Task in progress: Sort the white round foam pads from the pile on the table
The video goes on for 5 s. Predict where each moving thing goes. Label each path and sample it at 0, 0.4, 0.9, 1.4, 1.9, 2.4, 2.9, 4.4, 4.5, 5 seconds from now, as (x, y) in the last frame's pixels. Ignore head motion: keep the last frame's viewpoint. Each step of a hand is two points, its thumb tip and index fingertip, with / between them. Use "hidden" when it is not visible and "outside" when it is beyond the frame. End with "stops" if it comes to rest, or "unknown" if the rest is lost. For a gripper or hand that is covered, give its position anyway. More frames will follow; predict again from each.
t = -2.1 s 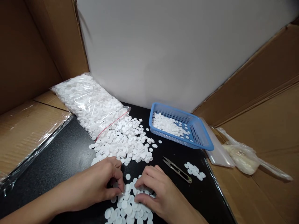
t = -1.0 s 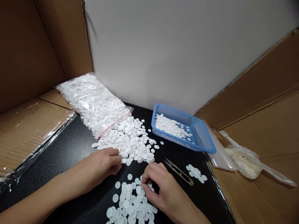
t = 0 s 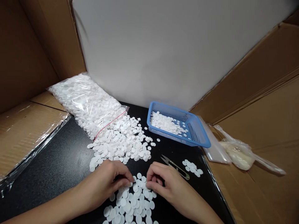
metal thread snips: (175, 167) (175, 167) (175, 167) (175, 167) (175, 167) (175, 167) (175, 167) (148, 171) (140, 178) (137, 179)
white round foam pad: hidden hidden hidden hidden hidden hidden (119, 150) (133, 176) stops
white round foam pad: hidden hidden hidden (137, 182) (143, 174) (138, 181) hidden hidden hidden hidden
left hand: (129, 181)/(133, 185) (128, 179)/(132, 184) (129, 184)/(134, 186) (136, 176)/(133, 191) (131, 171)/(127, 179) (128, 166)/(122, 180) (115, 150)/(121, 147) (141, 177)/(138, 177) (140, 178)/(138, 178) (143, 183)/(139, 179)
right hand: (149, 183)/(148, 188) (145, 188)/(143, 189) (143, 174)/(146, 174) (141, 180)/(139, 185) (145, 172)/(143, 174) (143, 175)/(142, 176) (138, 186)/(137, 190) (152, 174)/(141, 156) (146, 181)/(135, 161) (144, 182)/(132, 165)

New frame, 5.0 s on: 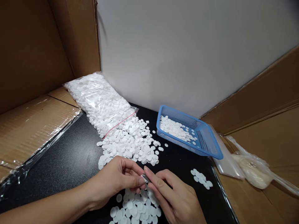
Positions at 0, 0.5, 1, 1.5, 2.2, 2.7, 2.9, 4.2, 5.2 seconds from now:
metal thread snips: (148, 180) (148, 180) (180, 163) (189, 172) stops
left hand: (155, 186)/(149, 181) (155, 186)/(149, 181) (140, 219)/outside (122, 163)/(129, 168) (134, 174)/(134, 179) (132, 155)/(136, 163) (135, 166)/(142, 174) (144, 167)/(144, 169) (135, 171)/(138, 181)
right hand: (153, 185)/(143, 166) (152, 184)/(141, 167) (180, 163)/(178, 163) (156, 162)/(153, 164) (156, 169)/(157, 174) (163, 167)/(152, 170) (155, 172)/(144, 177) (155, 167)/(154, 168) (154, 169)/(155, 172)

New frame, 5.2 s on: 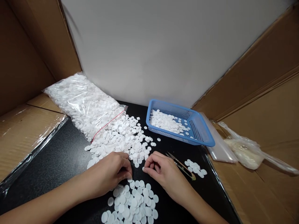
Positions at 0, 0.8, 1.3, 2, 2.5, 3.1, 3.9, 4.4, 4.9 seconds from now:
left hand: (127, 174)/(129, 183) (123, 186)/(127, 193) (127, 161)/(133, 164) (132, 174)/(131, 182) (133, 159)/(132, 168) (121, 165)/(134, 169) (125, 168)/(126, 176) (128, 163)/(126, 171) (127, 167)/(125, 172)
right hand: (146, 168)/(147, 172) (139, 167)/(137, 168) (142, 165)/(139, 171) (143, 165)/(139, 164) (140, 186)/(141, 192) (145, 162)/(139, 163) (136, 188)/(137, 190) (128, 179)/(127, 177) (138, 166)/(139, 173)

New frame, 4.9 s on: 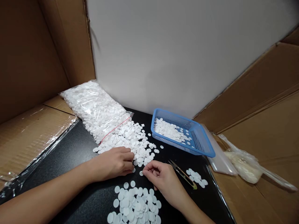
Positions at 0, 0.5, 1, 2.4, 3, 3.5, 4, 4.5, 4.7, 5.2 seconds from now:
left hand: (133, 169)/(132, 174) (134, 167)/(133, 173) (132, 195)/(127, 199) (132, 162)/(134, 170) (128, 158)/(136, 166) (130, 171)/(143, 174) (130, 182)/(141, 193) (122, 176)/(136, 182) (120, 182)/(137, 189) (127, 180)/(149, 183)
right hand: (144, 169)/(144, 176) (144, 174)/(141, 174) (148, 185)/(146, 186) (150, 170)/(149, 176) (149, 166)/(145, 167) (151, 168)/(156, 174) (148, 183)/(147, 185) (144, 165)/(141, 168) (150, 174)/(147, 179) (152, 170)/(148, 169)

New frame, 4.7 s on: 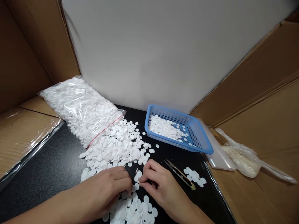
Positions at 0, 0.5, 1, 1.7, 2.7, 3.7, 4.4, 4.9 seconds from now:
left hand: (109, 194)/(129, 202) (118, 190)/(142, 193) (114, 182)/(137, 185) (112, 180)/(133, 182) (111, 178)/(132, 180) (114, 186)/(132, 194) (115, 187)/(133, 196) (116, 168)/(128, 171)
right hand: (144, 179)/(141, 186) (147, 175)/(141, 174) (146, 180)/(142, 176) (146, 166)/(142, 163) (149, 165)/(142, 165) (145, 180)/(143, 181) (144, 168)/(134, 165) (147, 172)/(146, 176)

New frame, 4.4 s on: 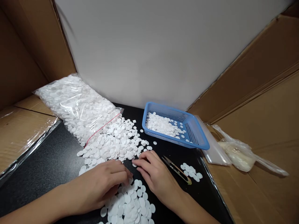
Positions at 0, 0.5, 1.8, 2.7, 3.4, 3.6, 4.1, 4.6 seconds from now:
left hand: (112, 184)/(130, 193) (113, 166)/(125, 169) (119, 164)/(126, 169) (111, 162)/(117, 165) (119, 163)/(117, 172) (122, 171)/(119, 179) (121, 189)/(120, 196) (121, 177)/(125, 179)
right hand: (142, 166)/(131, 163) (144, 169)/(143, 173) (144, 170)/(144, 175) (134, 169)/(133, 174) (141, 171)/(142, 178) (138, 166)/(131, 167) (137, 168)/(135, 170) (138, 179)/(137, 185)

